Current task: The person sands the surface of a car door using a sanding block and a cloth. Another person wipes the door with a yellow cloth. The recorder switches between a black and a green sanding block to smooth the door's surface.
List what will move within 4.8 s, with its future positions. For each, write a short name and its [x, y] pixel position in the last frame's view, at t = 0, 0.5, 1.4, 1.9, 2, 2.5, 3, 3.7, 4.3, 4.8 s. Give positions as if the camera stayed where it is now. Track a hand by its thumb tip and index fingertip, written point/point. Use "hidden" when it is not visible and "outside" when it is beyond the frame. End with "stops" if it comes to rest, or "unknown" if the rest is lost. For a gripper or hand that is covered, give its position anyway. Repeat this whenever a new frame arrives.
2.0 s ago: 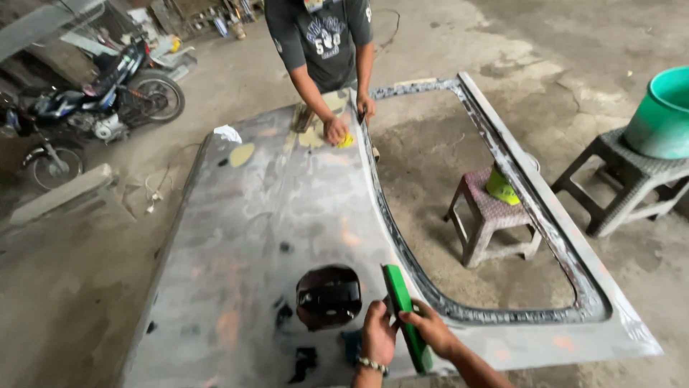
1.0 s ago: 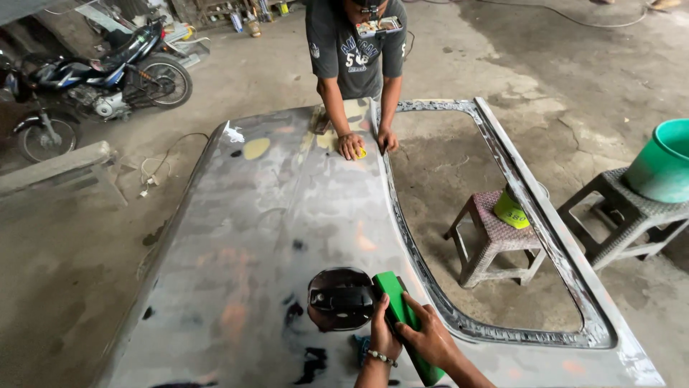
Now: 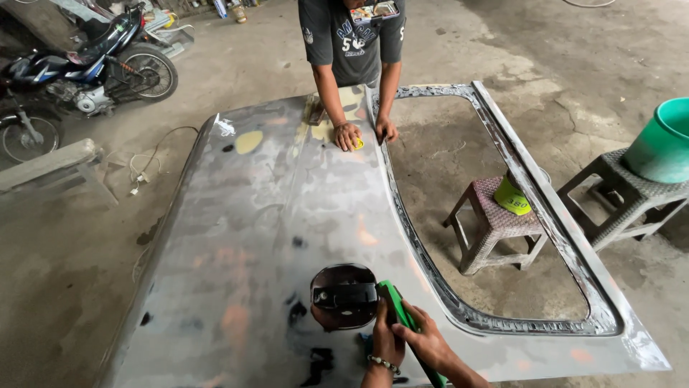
green sanding block with black sandpaper: [409, 331] [410, 340] [436, 344] [429, 351] [434, 349] [446, 376] [406, 380] [406, 376] [412, 344] [397, 365]
blue cloth: [366, 346] [366, 346] [367, 340] [362, 351] [365, 349] [365, 359] [360, 357] [362, 358] stops
left hand: [380, 301]/[396, 295] [389, 310]/[391, 303] [386, 352]/[368, 319] [375, 358]/[364, 329] [377, 362]/[372, 332] [368, 377]/[372, 344] [364, 376]/[364, 338] stops
right hand: [394, 328]/[404, 300] [401, 337]/[408, 314] [420, 361]/[411, 329] [417, 364]/[427, 331] [420, 362]/[432, 327] [425, 376]/[450, 356] [393, 382]/[412, 354] [402, 383]/[423, 356] [400, 343]/[420, 320] [378, 370]/[389, 336]

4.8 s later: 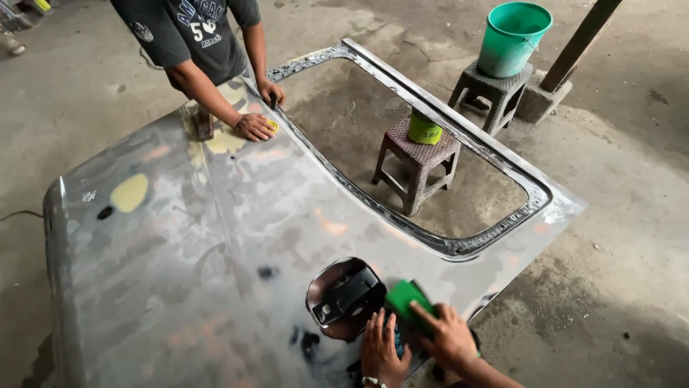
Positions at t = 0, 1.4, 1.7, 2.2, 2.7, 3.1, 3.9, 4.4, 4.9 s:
green sanding block with black sandpaper: [428, 320] [441, 310] [451, 301] [455, 310] [450, 320] [465, 312] [543, 241] [546, 236] [544, 232]
blue cloth: [393, 338] [390, 331] [392, 330] [390, 332] [391, 326] [449, 296] [503, 258] [452, 302] [454, 298]
left hand: [407, 345]/[391, 312] [405, 342]/[391, 311] [407, 343]/[392, 311] [405, 343]/[390, 313] [404, 334]/[402, 312] [460, 293]/[453, 289] [513, 257]/[503, 249] [462, 311]/[455, 292] [467, 311]/[457, 290]
right hand: [415, 336]/[408, 300] [427, 319]/[430, 287] [436, 299]/[446, 273] [439, 314]/[444, 285] [432, 331]/[435, 299] [453, 317]/[455, 288] [525, 241]/[537, 223] [531, 236]/[542, 220] [530, 232]/[540, 216]

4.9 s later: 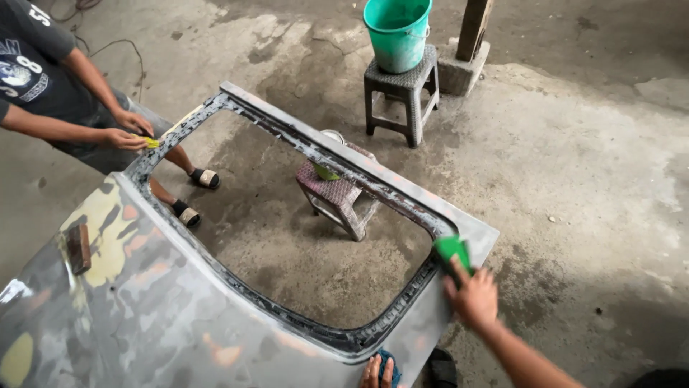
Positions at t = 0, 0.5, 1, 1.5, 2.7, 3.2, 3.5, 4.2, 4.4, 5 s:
green sanding block with black sandpaper: [461, 276] [446, 321] [497, 224] [476, 203] [420, 171] [478, 218] [418, 173] [435, 181] [425, 176] [464, 203]
blue cloth: [388, 368] [398, 355] [456, 279] [457, 257] [454, 265] [449, 262] [453, 265] [452, 248] [453, 250] [447, 258]
left hand: [403, 380]/[390, 356] [408, 367]/[402, 345] [466, 292]/[459, 268] [466, 267]/[457, 246] [464, 268]/[456, 255] [455, 259]/[453, 252] [464, 270]/[454, 254] [467, 263]/[454, 239] [467, 263]/[452, 238] [461, 270]/[451, 250]
right hand: [445, 280]/[454, 256] [431, 337]/[427, 303] [484, 229]/[490, 208] [468, 215]/[463, 192] [412, 183]/[407, 163] [476, 234]/[464, 211] [410, 185]/[403, 166] [427, 192]/[419, 173] [421, 190]/[413, 170] [461, 221]/[452, 199]

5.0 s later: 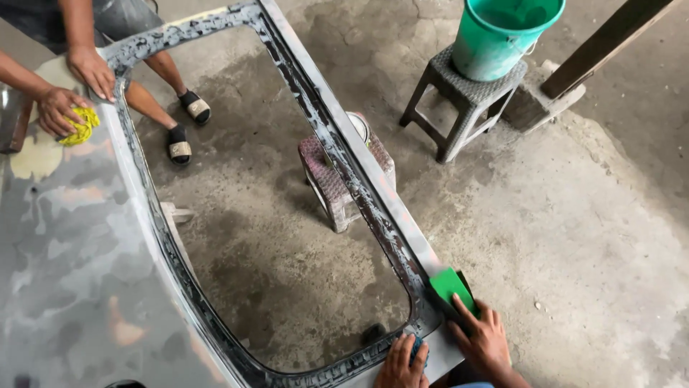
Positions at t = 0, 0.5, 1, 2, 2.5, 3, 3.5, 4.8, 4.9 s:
green sanding block with black sandpaper: [466, 311] [433, 247] [428, 255] [423, 231] [473, 319] [476, 319] [476, 318] [486, 320] [490, 327]
blue cloth: [416, 349] [421, 351] [442, 244] [436, 315] hidden hidden hidden hidden hidden
left hand: [422, 371]/[424, 343] [433, 347]/[430, 336] [448, 235]/[435, 234] [449, 311]/[436, 306] [413, 280]/[410, 241] [430, 294]/[436, 258] [426, 290]/[432, 251] [431, 298]/[436, 257] [435, 297]/[439, 256]
right hand: [451, 329]/[455, 298] [417, 255]/[419, 228] [428, 266]/[429, 244] [412, 240]/[413, 212] [460, 336]/[462, 301] [463, 334]/[466, 300] [466, 334]/[468, 299] [469, 330]/[480, 300] [470, 330]/[485, 302]

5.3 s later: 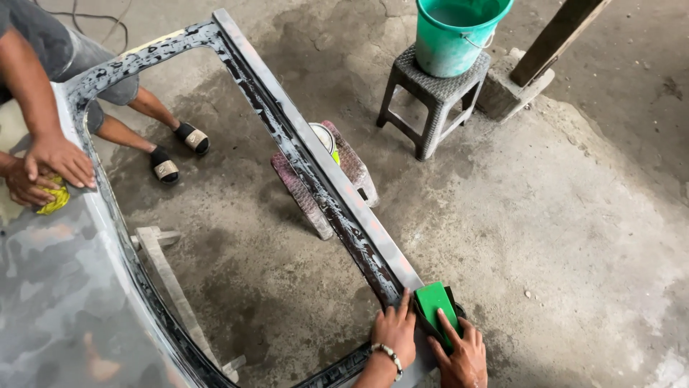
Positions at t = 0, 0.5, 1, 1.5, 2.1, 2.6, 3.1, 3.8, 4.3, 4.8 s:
green sanding block with black sandpaper: [446, 330] [389, 248] [420, 314] [421, 304] [398, 257] [359, 198] [323, 145] [363, 198] [419, 298] [430, 309]
blue cloth: hidden [397, 330] [387, 327] [397, 325] [397, 306] [379, 256] [385, 266] [393, 280] [395, 310] hidden
left hand: [405, 343]/[407, 316] [407, 337]/[395, 307] [395, 329]/[384, 306] [404, 320]/[390, 305] [407, 303]/[393, 287] [387, 252]/[368, 237] [403, 252]/[385, 240] [395, 273]/[385, 255] [396, 303]/[385, 283] [384, 262]/[382, 235]
right hand: [431, 342]/[441, 311] [378, 257]/[381, 228] [409, 330]/[411, 297] [410, 318]/[408, 282] [387, 263]/[386, 236] [347, 205]/[345, 181] [309, 151]/[309, 129] [350, 204]/[349, 179] [408, 307]/[404, 273] [419, 324]/[416, 286]

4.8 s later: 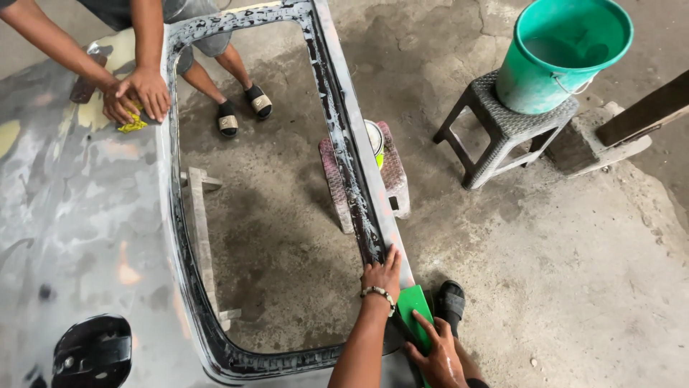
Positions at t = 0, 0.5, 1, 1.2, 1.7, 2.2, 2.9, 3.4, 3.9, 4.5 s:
green sanding block with black sandpaper: [423, 336] [427, 339] [431, 337] [431, 339] [430, 340] [422, 308] [407, 245] [404, 239] [407, 266] [400, 242]
left hand: [393, 275]/[399, 248] [402, 295]/[406, 275] [405, 294]/[406, 274] [404, 291]/[404, 272] [399, 308]/[399, 279] [398, 321]/[393, 298] [409, 322]/[396, 295] [410, 319]/[397, 294] [406, 313]/[397, 297] [406, 314]/[396, 296]
right hand: [408, 346]/[417, 309] [409, 352]/[418, 313] [412, 349]/[423, 311] [414, 351]/[422, 313] [415, 351]/[422, 313] [406, 307]/[416, 272] [390, 253]/[388, 225] [390, 248]/[386, 220] [390, 268]/[384, 242] [384, 255]/[379, 228]

